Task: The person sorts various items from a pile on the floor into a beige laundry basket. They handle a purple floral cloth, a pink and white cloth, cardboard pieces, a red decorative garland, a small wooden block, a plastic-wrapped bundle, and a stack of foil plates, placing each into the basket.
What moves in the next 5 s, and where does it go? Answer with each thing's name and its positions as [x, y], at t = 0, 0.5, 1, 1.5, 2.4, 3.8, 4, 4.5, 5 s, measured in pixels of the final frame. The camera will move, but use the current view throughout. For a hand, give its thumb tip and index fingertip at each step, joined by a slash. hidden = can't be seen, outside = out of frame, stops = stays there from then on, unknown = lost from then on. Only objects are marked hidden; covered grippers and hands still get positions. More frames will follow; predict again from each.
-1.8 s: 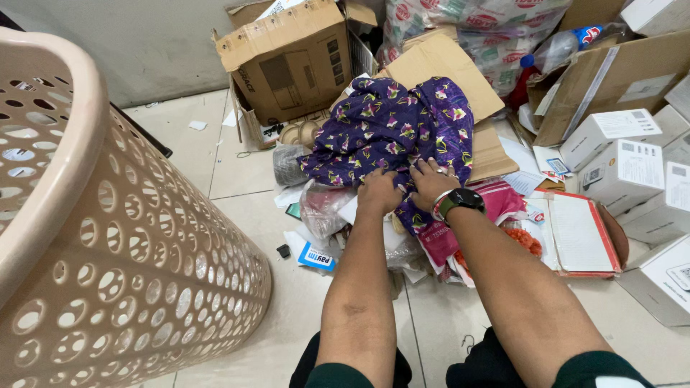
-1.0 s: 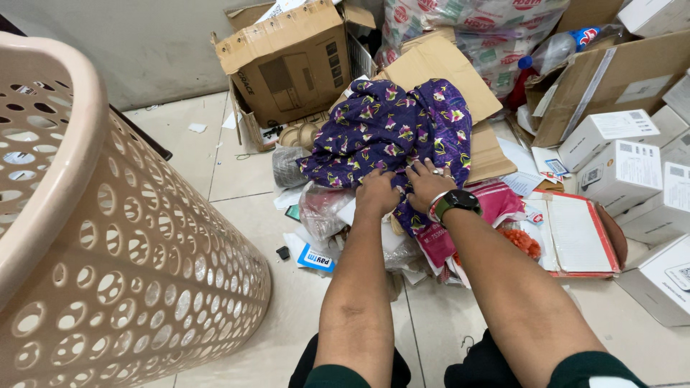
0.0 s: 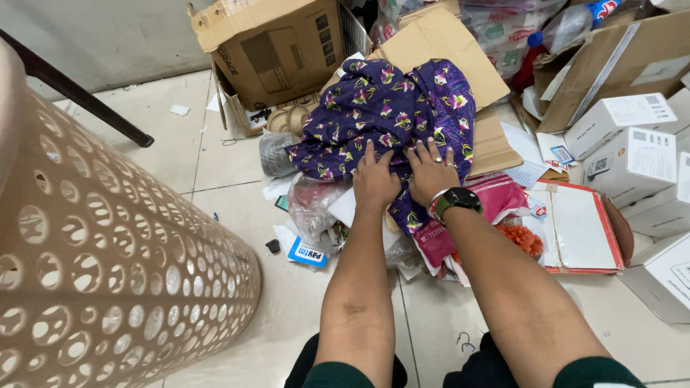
purple floral cloth: [364, 110] [364, 110] [368, 117] [395, 109] [351, 148] [349, 137] [356, 135] [364, 159] [336, 153]
left hand: [393, 178]/[390, 151] [396, 168]/[390, 142] [386, 92]/[392, 83] [382, 120]/[394, 110] [332, 156]/[326, 139] [318, 164]/[310, 134] [330, 171]/[302, 138] [344, 186]/[344, 168] [327, 165]/[303, 142]
right hand: [415, 179]/[411, 148] [411, 176]/[409, 146] [391, 168]/[414, 119] [412, 111]/[419, 95] [383, 158]/[361, 100] [366, 133]/[351, 127] [380, 112]/[365, 117] [380, 142]/[372, 127] [369, 133]/[354, 132]

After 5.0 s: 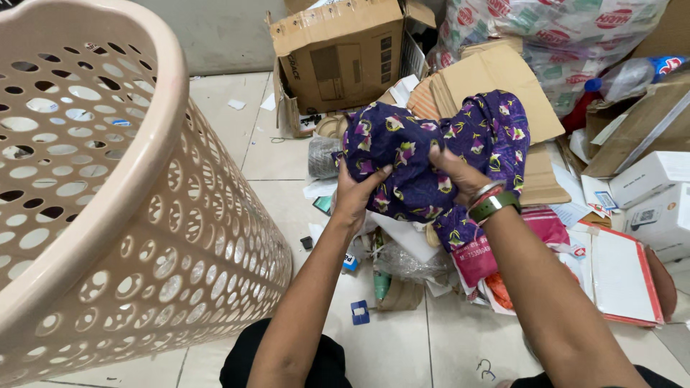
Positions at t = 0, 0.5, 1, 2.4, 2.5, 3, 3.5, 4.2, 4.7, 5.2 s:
purple floral cloth: [399, 160] [401, 163] [366, 102] [132, 138] [131, 162] [210, 208] [220, 256] stops
left hand: [389, 169]/[367, 145] [387, 167]/[333, 134] [356, 121]/[322, 77] [42, 146]/[16, 108] [47, 165]/[20, 127] [149, 215]/[143, 187] [100, 167]/[92, 132] [63, 99]/[71, 81] [36, 87]/[46, 75] [248, 78]/[252, 50]
right hand: [433, 145]/[415, 143] [420, 147]/[405, 150] [371, 111]/[361, 95] [204, 189]/[183, 135] [197, 197]/[174, 144] [196, 210]/[168, 164] [182, 201]/[160, 161] [161, 157]/[154, 126] [79, 27]/[89, 27] [314, 162]/[296, 131]

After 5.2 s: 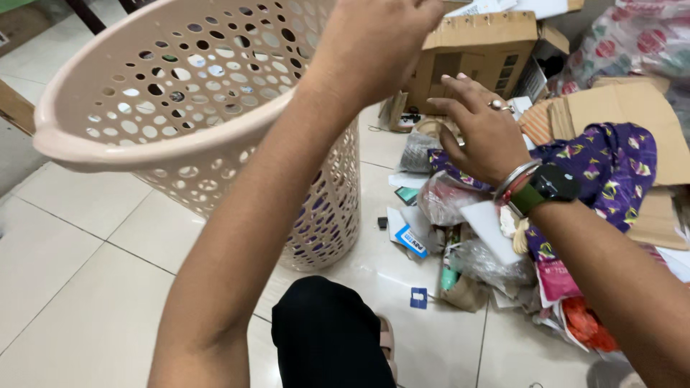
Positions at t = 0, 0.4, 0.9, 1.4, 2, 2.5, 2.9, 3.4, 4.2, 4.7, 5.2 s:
purple floral cloth: [598, 172] [598, 172] [598, 172] [588, 177] [575, 142] [544, 161] [530, 168] [531, 184] [562, 153] [546, 175] [525, 185]
left hand: [426, 51]/[437, 31] [494, 176]/[501, 166] [508, 208]/[513, 197] [503, 203]/[507, 195] [536, 201]/[510, 148] [507, 168]/[515, 155] [484, 158]/[476, 143] [502, 207]/[487, 171] [509, 161]/[503, 153] [524, 190]/[494, 138] [522, 187]/[508, 165]
right hand: [442, 129]/[436, 102] [544, 187]/[543, 174] [539, 223]/[536, 217] [575, 215]/[599, 216] [539, 172]/[519, 169] [529, 215]/[560, 162] [582, 161]/[576, 159] [565, 162]/[542, 165] [606, 164]/[571, 151] [589, 164]/[553, 162] [564, 170]/[538, 170]

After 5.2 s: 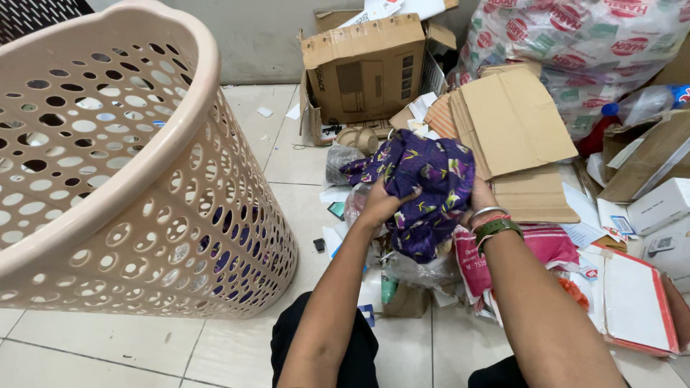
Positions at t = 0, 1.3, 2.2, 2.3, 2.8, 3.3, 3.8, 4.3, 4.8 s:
purple floral cloth: [426, 189] [417, 176] [243, 53] [202, 63] [195, 137] [204, 156] [228, 242] stops
right hand: [459, 166]/[438, 170] [436, 162]/[423, 158] [241, 43]/[255, 50] [189, 63]/[221, 73] [155, 148]/[194, 147] [169, 156]/[186, 151] [173, 124]/[159, 118] [155, 127]/[136, 113] [171, 67]/[156, 66]

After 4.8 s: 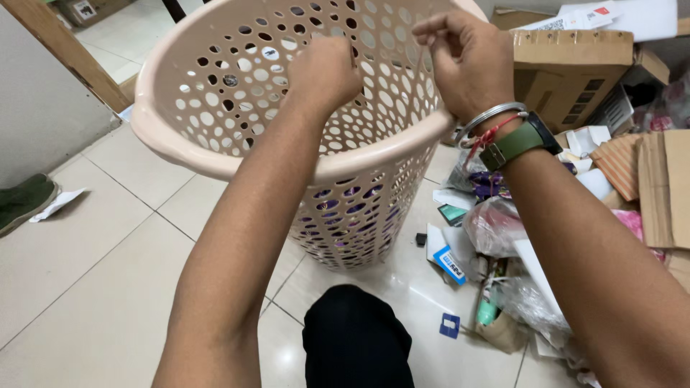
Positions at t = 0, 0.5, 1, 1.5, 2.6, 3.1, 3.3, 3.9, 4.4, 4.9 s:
purple floral cloth: [491, 185] [491, 185] [491, 185] [491, 185] [491, 185] [652, 187] outside [640, 233] [644, 214] [660, 219]
left hand: [347, 72]/[344, 64] [468, 69]/[469, 62] [575, 215]/[576, 206] [541, 232]/[545, 214] [553, 205]/[553, 194] outside outside [574, 265]/[556, 196] [604, 201]/[613, 191] [590, 207]/[563, 190]
right hand: [431, 41]/[417, 36] [544, 168]/[541, 141] [669, 256]/[662, 240] [616, 244]/[617, 231] [586, 237]/[596, 221] [600, 210]/[620, 190] [647, 201]/[653, 185] [685, 212]/[648, 203] [671, 210]/[630, 202] outside/[660, 203]

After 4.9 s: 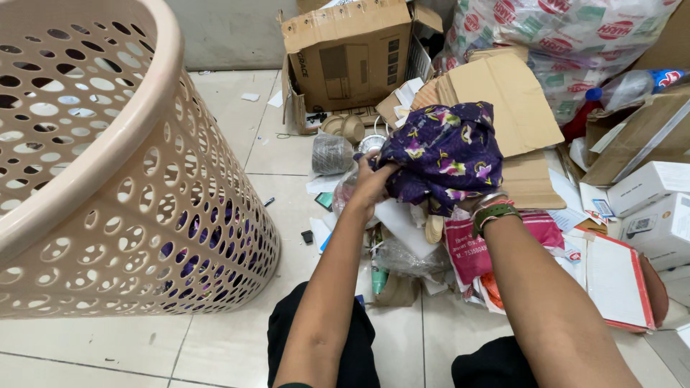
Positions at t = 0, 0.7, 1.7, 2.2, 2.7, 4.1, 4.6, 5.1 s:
purple floral cloth: [440, 154] [434, 158] [430, 173] [360, 85] [123, 33] [177, 233] stops
left hand: [397, 161]/[379, 151] [397, 157]/[411, 156] [420, 177]/[413, 161] [334, 91]/[316, 59] outside [333, 32]/[333, 11] [458, 161]/[469, 151] [397, 218]/[400, 201]
right hand: [474, 141]/[447, 139] [468, 147]/[445, 147] [447, 138]/[420, 140] [409, 72]/[384, 64] [127, 88]/[115, 71] [322, 103]/[321, 68] [516, 161]/[521, 145] [463, 209]/[473, 200]

